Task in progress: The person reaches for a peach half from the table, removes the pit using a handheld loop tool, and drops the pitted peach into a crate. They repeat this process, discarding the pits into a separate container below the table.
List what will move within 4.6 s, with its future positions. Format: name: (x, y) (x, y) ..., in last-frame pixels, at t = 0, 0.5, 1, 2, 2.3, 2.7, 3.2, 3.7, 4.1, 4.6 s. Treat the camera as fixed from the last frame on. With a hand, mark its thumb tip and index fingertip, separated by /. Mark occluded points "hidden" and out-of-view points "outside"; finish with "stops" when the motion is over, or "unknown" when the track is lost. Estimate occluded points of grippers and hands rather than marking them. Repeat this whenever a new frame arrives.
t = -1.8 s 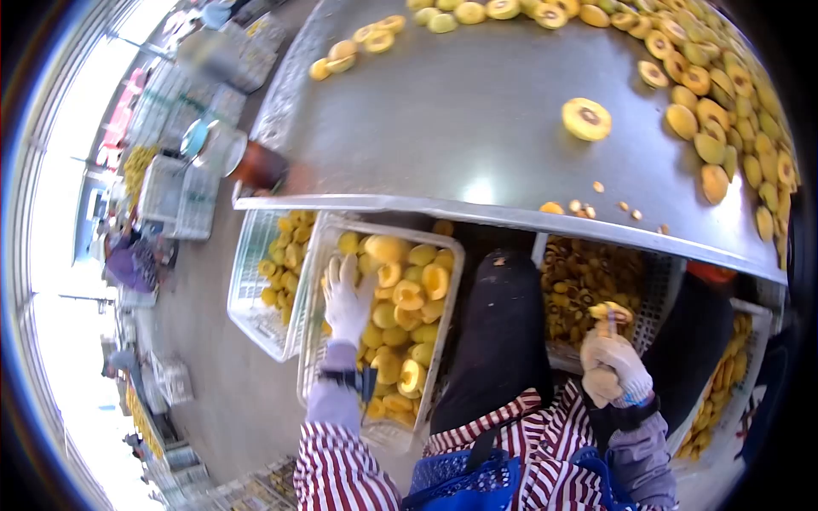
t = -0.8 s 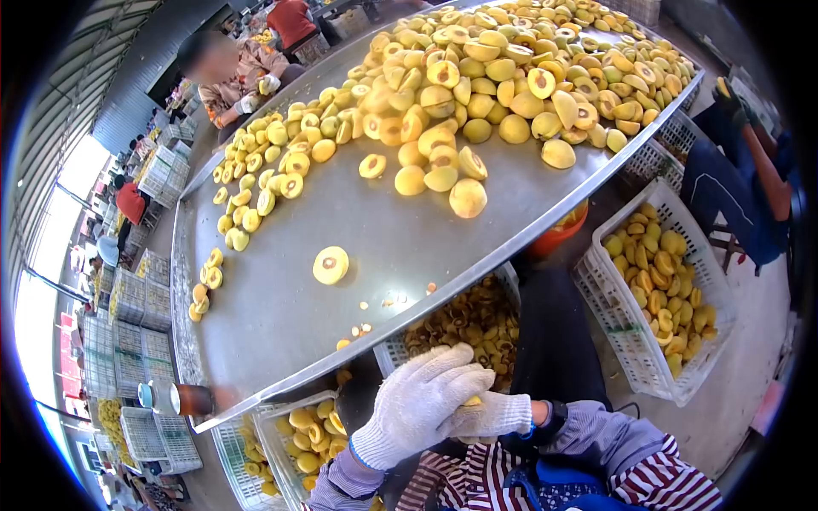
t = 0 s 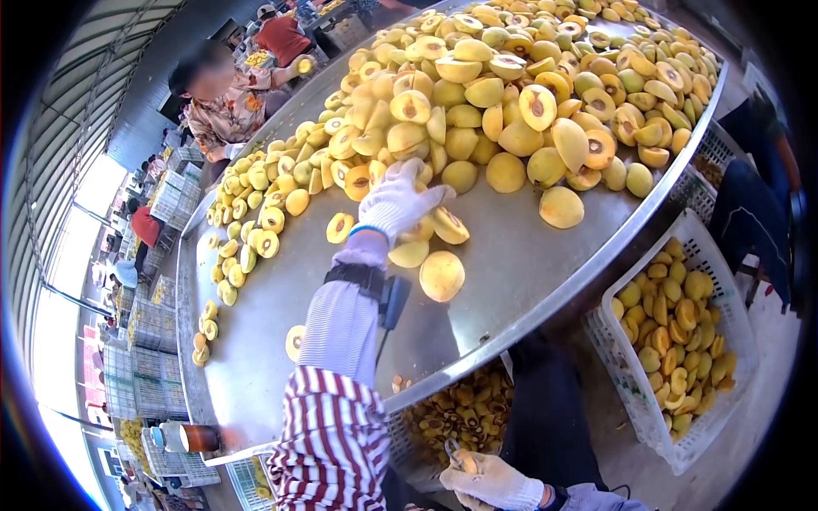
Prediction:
loop pitting tool: (461, 459) (459, 471) (498, 462) (474, 461) (453, 478) (411, 508) (401, 506) outside (412, 510) outside
yellow peach half: hidden hidden hidden (389, 435) (406, 501) (369, 497) (371, 510) outside (394, 509) (384, 505)
yellow peach half: (561, 207) (561, 207) (569, 216) (460, 320) stops
left hand: (447, 197)/(420, 165) (427, 334)/(420, 315) (621, 177)/(615, 141) (404, 464)/(388, 417) (402, 508)/(380, 463) (329, 493)/(365, 461) (332, 510)/(368, 472) outside/(376, 475) (380, 498)/(406, 475) (412, 500)/(405, 480)
right hand: (443, 474)/(450, 479) (445, 487)/(455, 490) (475, 474)/(485, 478) (454, 486)/(455, 479) (436, 497)/(439, 484) outside/(410, 505) outside/(402, 497) outside outside outside

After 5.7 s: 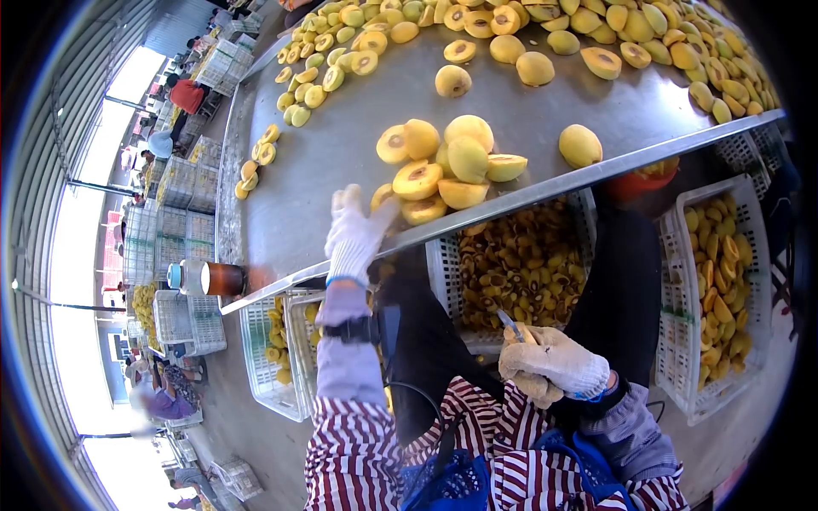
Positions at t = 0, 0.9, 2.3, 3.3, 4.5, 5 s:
loop pitting tool: (514, 330) (536, 307) (539, 330) (524, 332) (540, 304) (558, 311)
yellow peach half: (383, 198) (490, 311) hidden hidden hidden hidden
yellow peach half: (417, 179) (417, 179) (417, 179) (417, 179) (538, 268) (562, 272)
left hand: (377, 201)/(352, 189) (508, 296)/(507, 268) (541, 282)/(542, 262) (389, 196)/(363, 189) (528, 281)/(522, 250) (551, 275)/(551, 247)
right hand: (502, 356)/(511, 367) (513, 323)/(531, 288) (518, 352)/(514, 363) (510, 363)/(509, 361) (522, 326)/(523, 317) (542, 330)/(540, 347)

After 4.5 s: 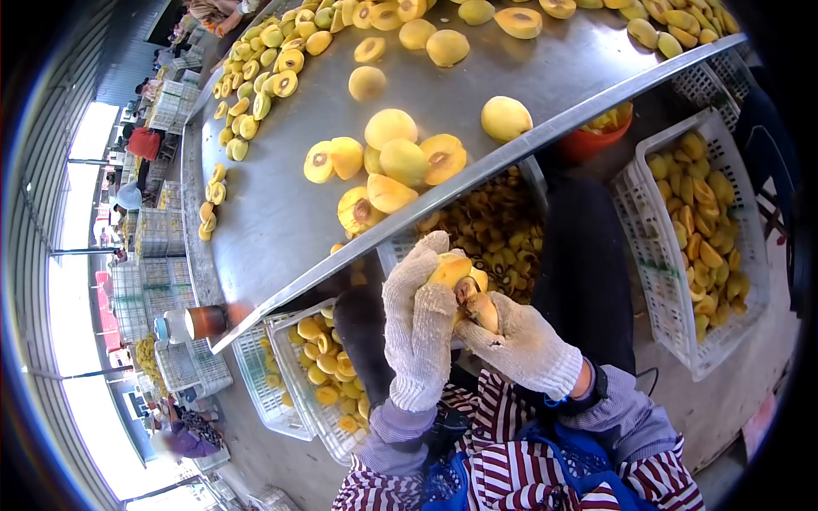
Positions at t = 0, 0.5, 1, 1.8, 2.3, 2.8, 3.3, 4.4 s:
loop pitting tool: (477, 304) (492, 311) (499, 317) (459, 340) (453, 312) (456, 311) (468, 303) (472, 315)
yellow peach half: (452, 273) (483, 272) (513, 282) (297, 340) hidden hidden hidden hidden
yellow peach half: (359, 210) (359, 210) (359, 210) (359, 210) (359, 210) (327, 208) (426, 287) (454, 296)
left hand: (439, 291)/(433, 257) (471, 277)/(467, 247) (485, 289)/(505, 240) (306, 358)/(301, 343) (402, 289)/(408, 257) (337, 203)/(326, 185) (435, 296)/(425, 252) (422, 316)/(435, 259)
right hand: (456, 332)/(463, 319) (474, 335)/(480, 350) (524, 322)/(510, 362) (469, 366)/(467, 395) (443, 340)/(453, 331) (451, 331)/(454, 324) (466, 324)/(458, 323) (453, 345)/(448, 328)

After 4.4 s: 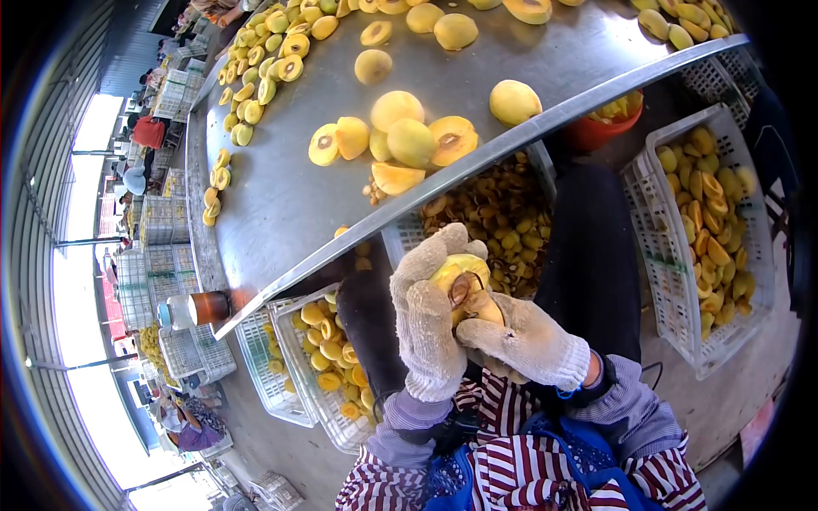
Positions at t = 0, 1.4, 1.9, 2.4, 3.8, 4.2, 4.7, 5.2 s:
loop pitting tool: (478, 301) (495, 295) (497, 298) (499, 302) (476, 320) (474, 342) (468, 320) (473, 295)
yellow peach half: (460, 280) (495, 267) (505, 273) (515, 278) (479, 304) (456, 294) hidden hidden
yellow peach half: (396, 179) (396, 179) (396, 179) (396, 179) (396, 179) (396, 179) (396, 179) (364, 197)
greenish peach half: (410, 142) (410, 142) (410, 142) (410, 142) (410, 142) (410, 142) (410, 142) (363, 167)
greenish peach half: (380, 144) (380, 144) (380, 144) (380, 144) (380, 144) (380, 144) (380, 144) (342, 181)
peach pit with yellow flesh: hidden hidden hidden hidden (477, 307) (475, 325) hidden hidden
left hand: (426, 300)/(441, 241) (477, 256)/(483, 231) (517, 271)/(518, 228) (513, 257)/(527, 242) (425, 267)/(485, 246) (402, 254)/(459, 239) (324, 354)/(317, 345) (426, 143)/(415, 123)
right hand: (458, 332)/(453, 314) (473, 313)/(494, 347) (494, 297)/(523, 352) (501, 299)/(512, 357) (493, 329)/(511, 383) (480, 356)/(484, 384) (469, 347)/(481, 376) (460, 327)/(473, 326)

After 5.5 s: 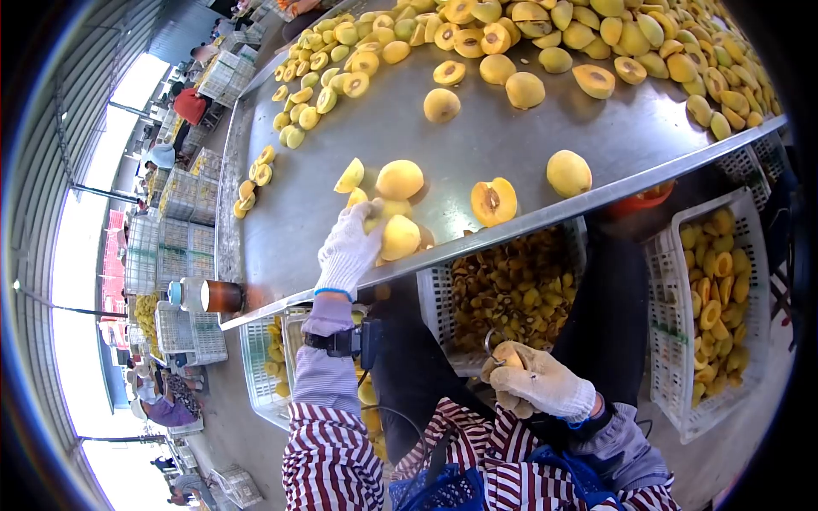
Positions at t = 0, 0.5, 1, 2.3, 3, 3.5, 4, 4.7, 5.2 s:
loop pitting tool: (504, 350) (511, 343) (509, 345) (513, 344) (530, 346) (546, 327) (509, 342) (521, 353) (533, 352)
large yellow peach half: (400, 179) (407, 160) (482, 316) (500, 320) (509, 319) (487, 332) (482, 316) (507, 321) (525, 316)
yellow peach half: (399, 238) (428, 231) stops
yellow peach half: (358, 199) (341, 221) stops
greenish peach half: (373, 225) (362, 240) (351, 255) stops
peach pit with yellow flesh: hidden hidden (487, 319) (501, 326) (511, 326) (498, 325) (486, 325) hidden hidden
left hand: (389, 222)/(376, 213) (430, 164)/(401, 142) (449, 298)/(493, 274) (477, 313)/(483, 277) (495, 317)/(487, 266) (494, 336)/(482, 297) (465, 311)/(468, 284) (501, 340)/(495, 290) (538, 360)/(536, 322)
right hand: (490, 373)/(489, 375) (497, 365)/(496, 361) (488, 368)/(501, 344) (494, 363)/(501, 338) (508, 364)/(502, 369) (520, 345)/(521, 340) (488, 363)/(495, 350) (496, 370)/(484, 365) (528, 365)/(504, 383)

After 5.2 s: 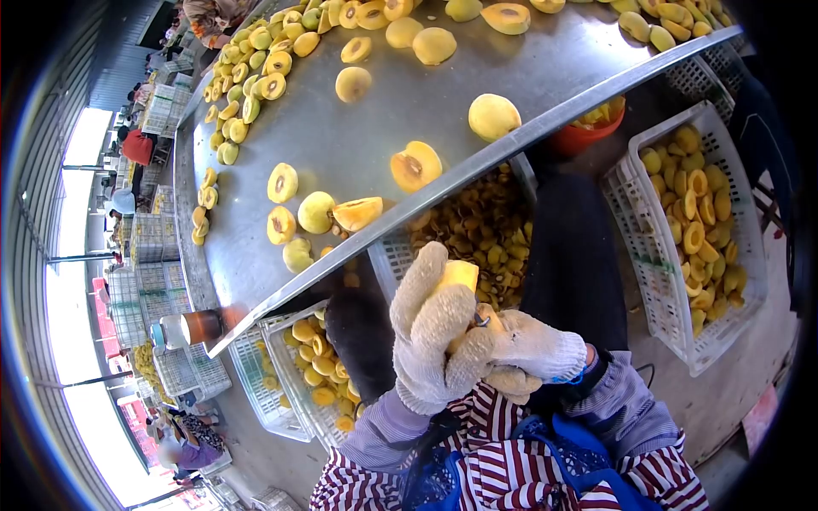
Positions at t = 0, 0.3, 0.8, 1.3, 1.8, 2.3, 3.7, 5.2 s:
loop pitting tool: (486, 317) (485, 310) (487, 337) (486, 319) (448, 300) (439, 294) hidden (447, 322)
large yellow peach half: (456, 281) (457, 284) (480, 301) (419, 290) (312, 411) hidden hidden hidden
yellow peach half: (358, 213) (358, 213) (358, 213) (358, 213) (358, 213) (358, 213) (343, 282) (415, 304)
left hand: (485, 328)/(462, 287) (468, 293)/(455, 249) (472, 318)/(490, 251) (362, 270)/(407, 237) (305, 405)/(306, 399) (341, 392)/(334, 389) (377, 296)/(352, 272) (372, 313)/(395, 262)
right hand: (480, 333)/(462, 355) (463, 333)/(467, 363) (535, 338)/(530, 350) (483, 349)/(497, 370) (448, 324)/(462, 344) (453, 313)/(456, 330) (440, 302)/(440, 319) (426, 346)/(440, 324)

